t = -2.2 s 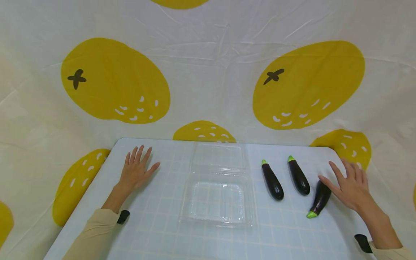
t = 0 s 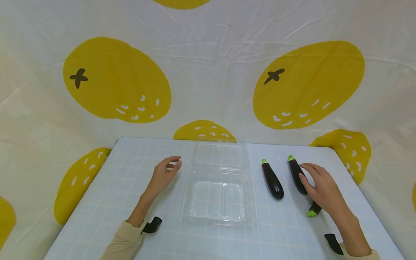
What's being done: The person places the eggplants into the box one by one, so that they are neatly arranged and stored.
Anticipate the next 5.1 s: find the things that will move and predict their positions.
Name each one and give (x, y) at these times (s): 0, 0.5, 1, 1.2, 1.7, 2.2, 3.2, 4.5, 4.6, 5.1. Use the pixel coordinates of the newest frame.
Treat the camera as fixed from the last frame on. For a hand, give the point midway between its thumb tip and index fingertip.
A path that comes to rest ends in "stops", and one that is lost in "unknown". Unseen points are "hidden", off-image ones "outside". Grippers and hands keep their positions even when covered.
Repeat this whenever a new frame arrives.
dark purple eggplant with green stem: (273, 180) (273, 180) (273, 180) (273, 180) (272, 180) (270, 180) (270, 174) (246, 173) (243, 173) (230, 178)
left hand: (180, 162) (187, 165) (191, 169) stops
right hand: (302, 173) (290, 175) (277, 177) (275, 179) (273, 182) (273, 185) (274, 180) (253, 179) (250, 180) (237, 184)

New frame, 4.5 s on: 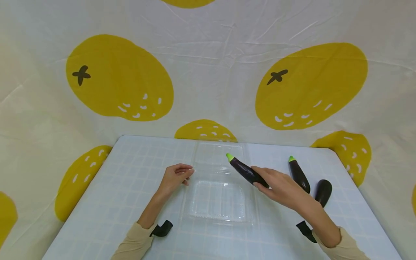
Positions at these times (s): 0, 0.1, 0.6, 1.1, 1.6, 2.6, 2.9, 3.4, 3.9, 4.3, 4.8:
dark purple eggplant with green stem: (248, 173) (245, 173) (232, 177) (225, 184) (221, 188) stops
right hand: (254, 179) (252, 180) (239, 183) (231, 188) (227, 192) (229, 189) (231, 189) (240, 183) (255, 176) (267, 174) (284, 172)

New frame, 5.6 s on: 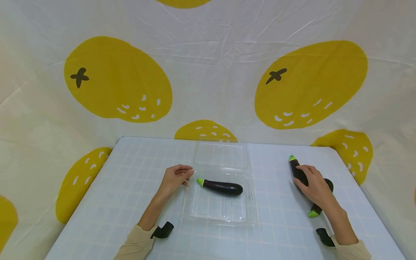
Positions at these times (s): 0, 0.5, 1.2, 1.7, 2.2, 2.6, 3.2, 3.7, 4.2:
dark purple eggplant with green stem: (300, 175) (300, 175) (298, 174) (296, 174) (293, 173) (289, 172) (284, 173) (275, 176) (258, 179)
right hand: (297, 175) (299, 176) (302, 179) (300, 179) (297, 178) (294, 178) (288, 179) (279, 182) (264, 185)

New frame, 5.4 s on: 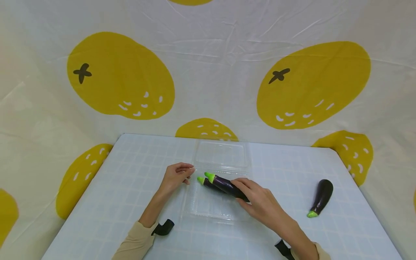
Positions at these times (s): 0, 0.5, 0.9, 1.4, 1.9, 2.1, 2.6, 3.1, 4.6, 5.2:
dark purple eggplant with green stem: (228, 187) (221, 192) (220, 195) stops
right hand: (234, 193) (226, 198) (224, 201) (225, 201) (225, 200) (224, 200) (231, 195) (245, 190) (290, 186) (306, 189)

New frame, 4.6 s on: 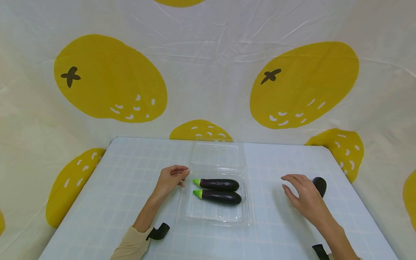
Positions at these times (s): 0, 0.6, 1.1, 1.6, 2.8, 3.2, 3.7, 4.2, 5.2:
dark purple eggplant with green stem: (318, 191) (318, 191) (315, 197) (316, 197) (314, 198) (312, 198) (311, 195) (309, 195) (297, 191)
right hand: (284, 186) (300, 188) (309, 191) (314, 196) (317, 202) (315, 202) (312, 199) (308, 197) (296, 194)

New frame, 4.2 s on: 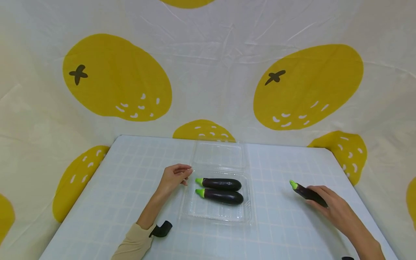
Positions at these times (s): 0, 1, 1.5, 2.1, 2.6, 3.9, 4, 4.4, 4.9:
dark purple eggplant with green stem: (311, 195) (300, 191) (290, 189) (273, 186) (258, 186) (222, 196) (220, 198) (216, 202) (215, 206)
right hand: (309, 198) (298, 194) (288, 192) (272, 190) (258, 191) (221, 202) (219, 204) (215, 207) (214, 211)

